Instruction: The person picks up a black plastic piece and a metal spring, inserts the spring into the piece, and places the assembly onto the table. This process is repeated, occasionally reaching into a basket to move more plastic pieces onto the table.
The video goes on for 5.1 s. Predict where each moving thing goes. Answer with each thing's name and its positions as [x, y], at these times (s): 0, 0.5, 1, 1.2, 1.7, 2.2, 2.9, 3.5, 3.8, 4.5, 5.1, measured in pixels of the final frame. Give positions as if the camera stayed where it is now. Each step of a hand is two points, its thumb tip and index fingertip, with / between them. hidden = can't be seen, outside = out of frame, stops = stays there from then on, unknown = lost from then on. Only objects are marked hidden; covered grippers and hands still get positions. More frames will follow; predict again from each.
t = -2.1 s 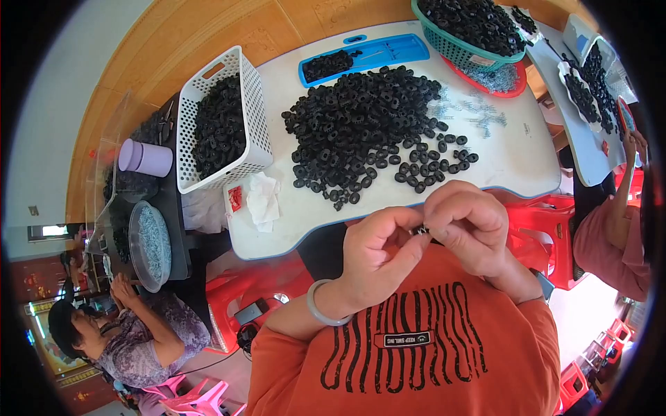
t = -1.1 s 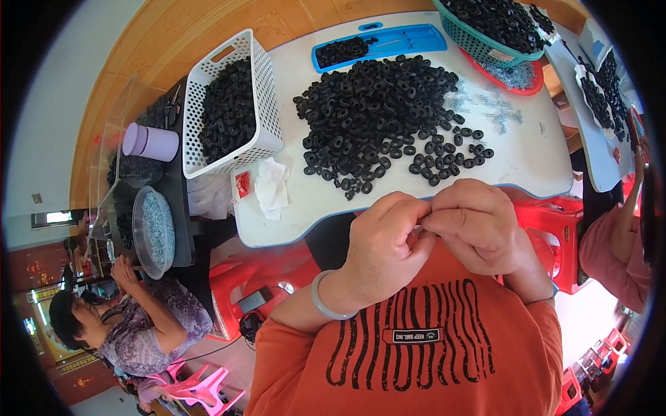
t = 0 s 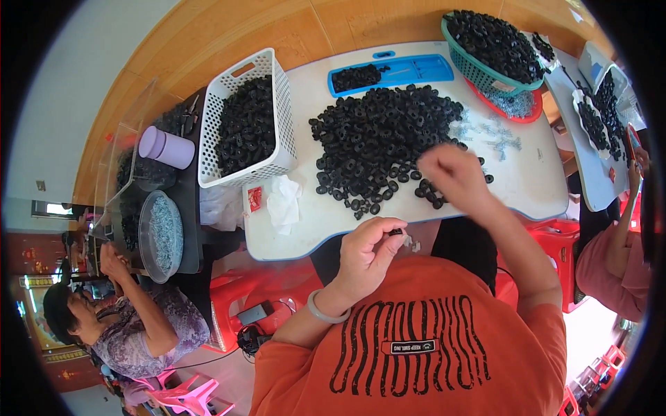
black oval plastic shell: [395, 232] [375, 226] [377, 205] [375, 205] [380, 207] [384, 204] [402, 269] [404, 277] [414, 273] [413, 260] hidden
small black plastic plunger: hidden hidden hidden hidden hidden [403, 163] [409, 265] [411, 275] [422, 271] [421, 259] hidden
left hand: [395, 249]/[399, 238] [381, 250]/[378, 240] [381, 226]/[378, 216] [380, 225]/[377, 216] [384, 225]/[382, 220] [386, 225]/[383, 207] [408, 286]/[401, 274] [415, 290]/[402, 286] [424, 289]/[417, 282] [417, 275]/[413, 265] [290, 161]/[276, 147]
right hand: [423, 177]/[424, 178] [385, 72]/[380, 69] [373, 61]/[370, 59] [372, 59]/[370, 57] [381, 63]/[380, 61] [405, 178]/[392, 160] [416, 272]/[412, 270] [419, 279]/[413, 279] [422, 274]/[417, 275] [420, 273]/[412, 278] [441, 242]/[442, 243]

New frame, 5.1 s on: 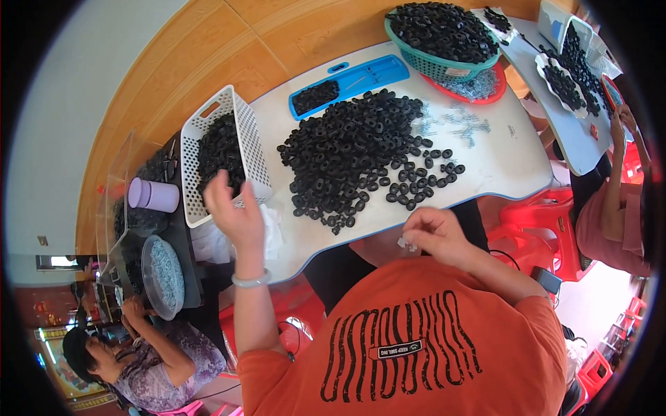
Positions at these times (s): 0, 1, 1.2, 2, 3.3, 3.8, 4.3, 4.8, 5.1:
black oval plastic shell: [460, 168] [446, 173] [434, 207] [403, 227] [400, 228] [405, 244] [406, 255] [399, 245] [395, 242]
small metal spring: hidden hidden hidden hidden hidden [425, 242] [417, 250] [400, 240] hidden
left hand: [252, 198]/[236, 188] [408, 225]/[406, 209] [426, 229]/[420, 205] [403, 240]/[403, 231] [403, 243]/[401, 228] [406, 266]/[408, 244] [398, 273]/[401, 258] [396, 262]/[396, 248] [386, 256]/[387, 246]
right hand: [405, 247]/[407, 249] [449, 187]/[451, 181] [438, 212]/[437, 205] [463, 167]/[464, 161] [459, 181]/[455, 183] [433, 242]/[424, 244] [425, 252]/[416, 252] [401, 255]/[395, 239] [399, 248]/[388, 226]

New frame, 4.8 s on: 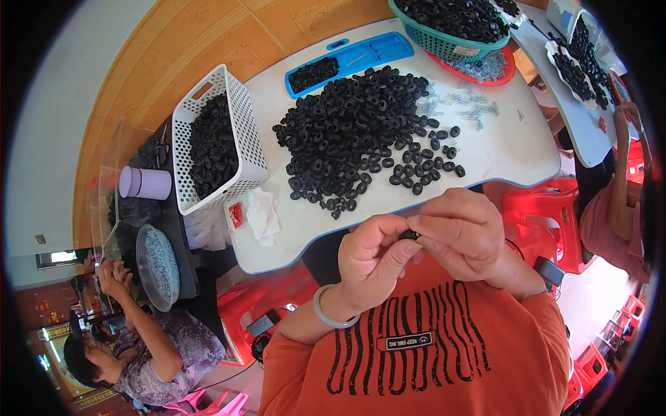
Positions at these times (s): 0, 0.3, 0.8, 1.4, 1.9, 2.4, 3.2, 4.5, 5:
black oval plastic shell: [408, 235] [402, 233] [381, 224] [370, 193] [366, 198] [323, 199] [353, 279] [357, 271] [369, 280]
small black plastic plunger: hidden hidden hidden hidden hidden [311, 150] [350, 282] [363, 268] [374, 274]
left hand: [410, 258]/[410, 242] [398, 252]/[399, 239] [379, 246]/[381, 236] [369, 212]/[370, 205] [366, 217]/[368, 210] [323, 220]/[323, 208] [357, 295]/[351, 280] [360, 286]/[357, 286] [374, 294]/[367, 295]
right hand: [417, 251]/[412, 233] [413, 242]/[402, 217] [344, 74]/[342, 74] [332, 76]/[329, 76] [331, 69]/[329, 69] [311, 149]/[309, 143] [358, 291]/[340, 283] [370, 277]/[349, 276] [377, 288]/[368, 291]

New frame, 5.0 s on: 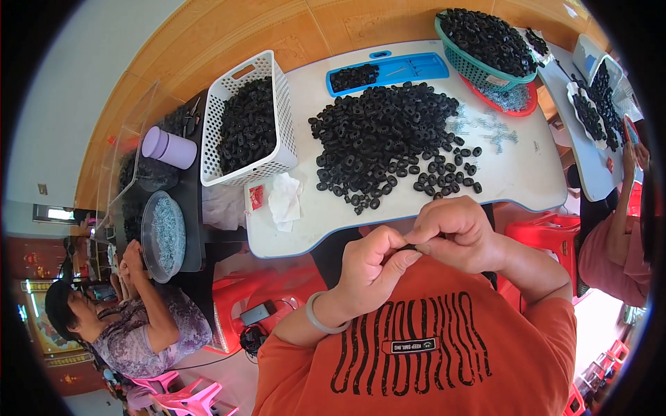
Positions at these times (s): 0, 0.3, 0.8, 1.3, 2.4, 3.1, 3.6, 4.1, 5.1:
black oval plastic shell: [409, 248] [409, 251] [423, 253] [421, 252] hidden hidden hidden hidden hidden
small black plastic plunger: [418, 239] [423, 242] [433, 248] [427, 250] hidden hidden hidden hidden hidden
small black plastic plunger: hidden hidden hidden hidden hidden [360, 213] [329, 211] stops
left hand: [410, 263]/[403, 264] [414, 262]/[407, 261] [430, 272]/[418, 264] [430, 267]/[424, 253] [252, 149]/[238, 141] [362, 227]/[358, 221] [373, 220]/[372, 219] [381, 223]/[378, 216] [396, 228]/[395, 213]
right hand: [417, 254]/[411, 253] [420, 255]/[411, 257] [435, 253]/[424, 253] [426, 258]/[412, 265] [418, 262]/[414, 263] [414, 246]/[413, 249] [399, 230]/[398, 225] [402, 229]/[401, 228] [472, 196]/[472, 192]

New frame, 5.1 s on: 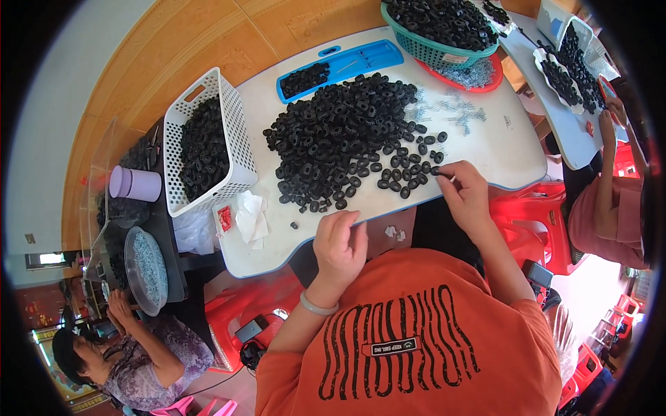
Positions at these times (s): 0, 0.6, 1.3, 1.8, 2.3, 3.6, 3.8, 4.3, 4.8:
black oval plastic shell: [405, 192] [405, 192] [405, 192] [405, 192] [383, 203] [406, 244] [405, 249] [392, 254] [365, 268]
small black plastic plunger: [435, 171] [399, 216] hidden hidden hidden [347, 218] stops
left hand: [358, 239]/[352, 225] [395, 233]/[394, 227] [389, 212]/[388, 201] [388, 213]/[395, 196] [382, 218]/[385, 206] [400, 263]/[396, 248] [399, 272]/[392, 257] [385, 277]/[382, 261] [351, 292]/[349, 282]
right hand: [439, 192]/[439, 186] [413, 216]/[409, 210] [460, 146]/[462, 139] [458, 139]/[460, 132] [469, 148]/[469, 143] [418, 246]/[417, 240] [408, 262]/[407, 255] [389, 276]/[374, 266] [339, 243]/[324, 235]

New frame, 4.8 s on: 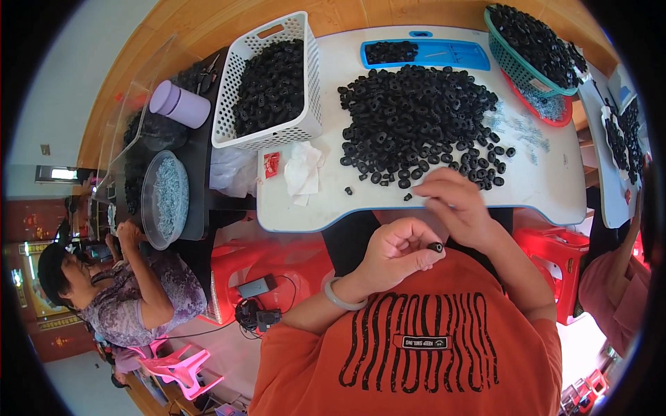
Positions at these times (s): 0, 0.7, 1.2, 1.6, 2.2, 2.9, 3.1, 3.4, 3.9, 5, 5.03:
black oval plastic shell: [435, 248] [374, 243] [404, 246] [416, 253] [422, 254] [460, 258] [476, 276] [472, 288] [408, 208] hidden hidden
small black plastic plunger: [349, 190] [382, 210] [421, 235] [424, 241] [426, 251] [446, 251] [442, 259] hidden hidden hidden hidden
small black plastic plunger: [408, 197] [408, 197] [408, 197] [408, 197] [408, 197] [408, 197] [408, 197] [408, 197] [408, 197] [425, 203] [429, 204]
left hand: [430, 268]/[431, 256] [388, 258]/[386, 245] [405, 262]/[402, 246] [415, 265]/[410, 252] [420, 267]/[412, 258] [445, 274]/[437, 264] [456, 280]/[445, 267] [452, 282]/[440, 267] [376, 216]/[370, 206] [432, 213]/[437, 202] [437, 216]/[443, 204]
right hand: [427, 213]/[417, 200] [357, 198]/[353, 193] [426, 252]/[417, 242] [428, 259]/[422, 251] [432, 258]/[429, 260] [460, 262]/[455, 256] [460, 267]/[446, 264] [443, 279]/[437, 291] [431, 251]/[410, 259] [458, 223]/[454, 224] [459, 222]/[453, 224]

